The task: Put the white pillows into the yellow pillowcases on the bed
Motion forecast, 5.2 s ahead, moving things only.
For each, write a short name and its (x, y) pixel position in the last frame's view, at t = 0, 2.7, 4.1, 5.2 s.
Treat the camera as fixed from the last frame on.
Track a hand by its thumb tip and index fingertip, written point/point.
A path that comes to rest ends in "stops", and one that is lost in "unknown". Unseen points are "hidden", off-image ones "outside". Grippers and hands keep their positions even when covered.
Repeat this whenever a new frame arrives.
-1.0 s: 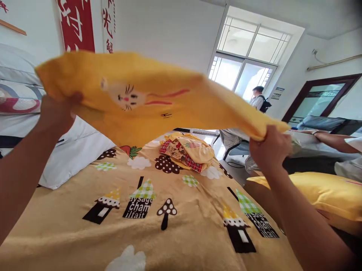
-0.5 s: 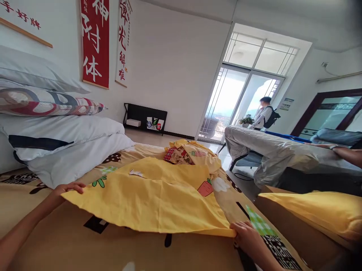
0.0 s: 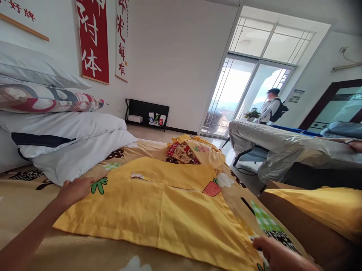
yellow cartoon-print pillowcase: (161, 207) hidden (166, 195) (164, 196)

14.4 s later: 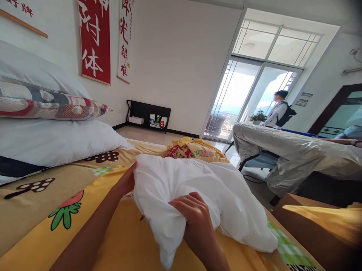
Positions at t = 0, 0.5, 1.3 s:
plain white pillow: (201, 196) (199, 204) (215, 210)
left hand: (141, 162)/(149, 168) (153, 190)/(168, 178) (164, 204)/(181, 179)
right hand: (176, 211)/(166, 212) (190, 202)/(194, 177) (184, 195)/(175, 193)

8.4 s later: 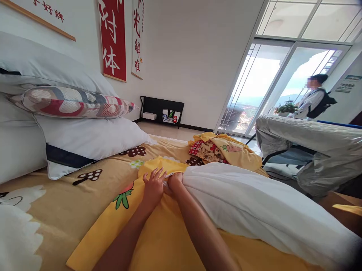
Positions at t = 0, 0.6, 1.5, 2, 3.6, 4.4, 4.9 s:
yellow cartoon-print pillowcase: (156, 230) (153, 227) (155, 223) (153, 227) (181, 225) (169, 224) (174, 221)
plain white pillow: hidden (246, 206) (255, 213) (260, 218) hidden (267, 205) (261, 218)
left hand: (158, 182)/(166, 172) (163, 188)/(168, 182) (168, 181)/(169, 183) (163, 195)/(168, 189) (205, 202)/(187, 204) (250, 255)/(237, 246) (257, 222)/(243, 228)

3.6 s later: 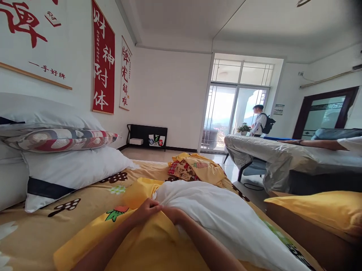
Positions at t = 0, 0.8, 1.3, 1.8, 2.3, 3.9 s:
yellow cartoon-print pillowcase: (144, 230) (137, 234) (138, 226) (129, 239) (129, 245) (132, 239)
plain white pillow: hidden (214, 206) (209, 217) (203, 230) (212, 228) (216, 229)
left hand: (163, 207)/(152, 213) (193, 242)/(187, 241) (192, 213)/(186, 221) (174, 241)/(168, 249) (158, 213)/(156, 209) (170, 201)/(168, 205)

